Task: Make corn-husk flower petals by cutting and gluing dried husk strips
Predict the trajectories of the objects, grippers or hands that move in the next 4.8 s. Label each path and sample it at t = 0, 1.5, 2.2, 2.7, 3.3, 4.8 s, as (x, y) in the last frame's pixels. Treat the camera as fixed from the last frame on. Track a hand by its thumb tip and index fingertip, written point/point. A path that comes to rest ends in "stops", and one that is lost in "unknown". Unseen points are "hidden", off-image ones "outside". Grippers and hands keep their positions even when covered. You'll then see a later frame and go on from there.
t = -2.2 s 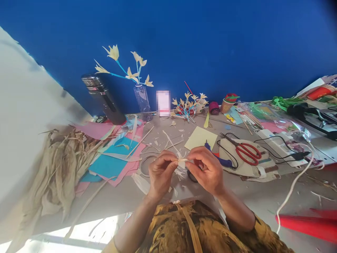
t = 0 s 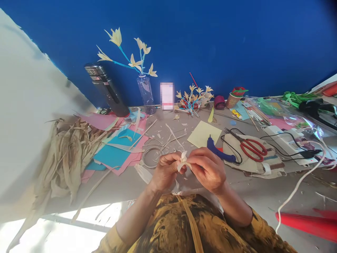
corn-husk flower: (183, 161) (182, 169) (181, 166) (180, 165) (182, 169) (184, 169)
left hand: (183, 163)/(183, 165) (179, 169)/(179, 173) (179, 166)/(179, 169) (180, 167)/(179, 166) (180, 169)/(180, 170) (180, 169)/(180, 172)
right hand: (190, 160)/(185, 162) (189, 163)/(190, 171) (191, 165)/(191, 169) (183, 170)/(184, 170) (182, 170)/(183, 171) (192, 164)/(191, 171)

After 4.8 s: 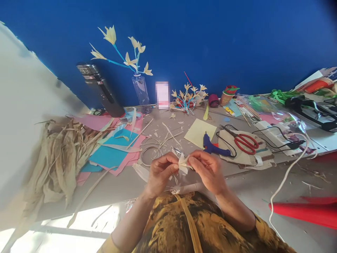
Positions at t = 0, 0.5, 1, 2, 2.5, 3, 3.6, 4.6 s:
corn-husk flower: (183, 164) (181, 154) (149, 138) (137, 137) (144, 132) (147, 140) (167, 147) (170, 158)
small corn-husk petal: hidden hidden hidden hidden hidden (170, 149) (176, 146) (173, 154)
left hand: (178, 164)/(178, 168) (177, 154)/(176, 155) (149, 143)/(149, 149) (136, 141)/(136, 148) (143, 137)/(145, 142) (149, 146)/(149, 152) (167, 155)/(168, 155) (167, 163)/(169, 164)
right hand: (190, 159)/(189, 166) (193, 157)/(193, 162) (197, 155)/(199, 161) (178, 121)/(180, 120) (169, 125)/(168, 128) (166, 149)/(168, 148) (175, 143)/(175, 144) (175, 156)/(173, 157)

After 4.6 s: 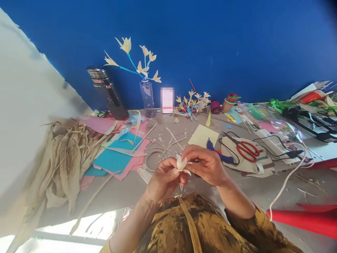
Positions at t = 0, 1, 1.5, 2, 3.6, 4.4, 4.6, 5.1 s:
corn-husk flower: (181, 165) (182, 151) (179, 148) (186, 142) (193, 140) (196, 134) (197, 133) (200, 135)
blue hot glue gun: (217, 154) (217, 154) (217, 154) (217, 154) (223, 147) (257, 137) (242, 146) (234, 142)
small corn-husk petal: (184, 162) (186, 158) (193, 153) (198, 149) hidden hidden hidden hidden
left hand: (179, 170)/(179, 171) (182, 157)/(179, 160) (179, 155)/(177, 158) (190, 148)/(186, 151) (194, 147)/(189, 147) (197, 139)/(195, 138) (199, 139)/(196, 139) (205, 139)/(200, 142)
right hand: (186, 164)/(184, 164) (189, 159)/(184, 157) (194, 155)/(191, 159) (201, 148)/(198, 152) (224, 154)/(219, 147) (248, 147)/(241, 141) (230, 163)/(226, 153) (221, 162)/(218, 157)

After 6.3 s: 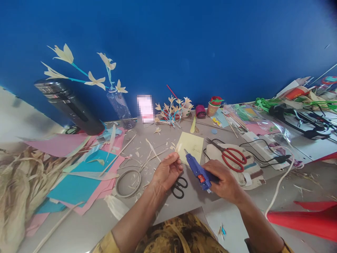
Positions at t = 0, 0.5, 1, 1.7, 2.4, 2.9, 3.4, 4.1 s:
corn-husk flower: (177, 149) (165, 147) (152, 156) (163, 160) (164, 157) (163, 157) (161, 160) (169, 171)
left hand: (179, 155)/(175, 157) (167, 154)/(164, 156) (153, 165)/(150, 168) (164, 168)/(162, 169) (165, 169)/(165, 169) (166, 168)/(166, 170) (162, 168)/(160, 171) (169, 175)/(167, 174)
right hand: (202, 178)/(199, 173) (206, 168)/(202, 160) (176, 171)/(171, 167) (169, 162)/(166, 166) (170, 160)/(167, 162) (170, 161)/(167, 164) (178, 162)/(177, 164) (173, 173)/(173, 177)

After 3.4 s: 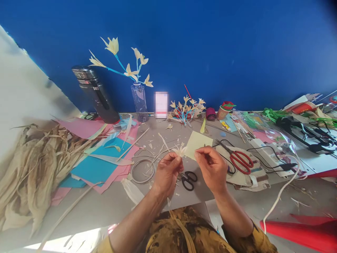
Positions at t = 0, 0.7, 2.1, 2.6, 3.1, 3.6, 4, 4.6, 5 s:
corn-husk flower: (181, 150) (188, 160) (193, 160) (191, 162) (192, 170) (194, 174) (195, 178) (193, 175) (186, 165)
left hand: (182, 157)/(179, 161) (189, 164)/(185, 163) (192, 166)/(189, 164) (192, 168)/(191, 165) (192, 174)/(192, 170) (196, 179)/(193, 178) (195, 183)/(195, 182) (194, 181)/(192, 180) (189, 172)/(186, 175)
right hand: (196, 154)/(196, 155) (192, 162)/(192, 166) (194, 163)/(194, 167) (192, 166)/(195, 170) (193, 174)/(196, 174) (194, 179)/(198, 177) (197, 184)/(199, 181) (194, 181)/(198, 180) (196, 174)/(194, 176)

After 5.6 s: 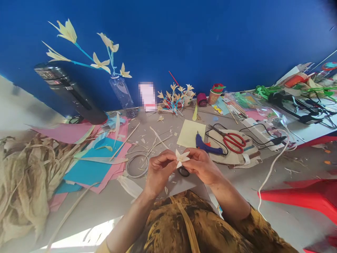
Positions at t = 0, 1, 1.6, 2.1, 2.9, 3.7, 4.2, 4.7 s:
corn-husk flower: (181, 158) (174, 145) (165, 158) (151, 165) (138, 140) (148, 141) (146, 139) (143, 138)
left hand: (180, 160)/(181, 163) (174, 157)/(176, 154) (169, 164)/(169, 165) (158, 178)/(152, 175) (143, 145)/(140, 145) (144, 147)/(144, 147) (144, 146)/(144, 146) (141, 144)/(141, 144)
right hand: (181, 162)/(186, 163) (178, 157)/(179, 161) (171, 166)/(170, 165) (201, 170)/(198, 172) (198, 167)/(195, 165) (203, 163)/(200, 169) (197, 167)/(195, 166) (201, 164)/(198, 170)

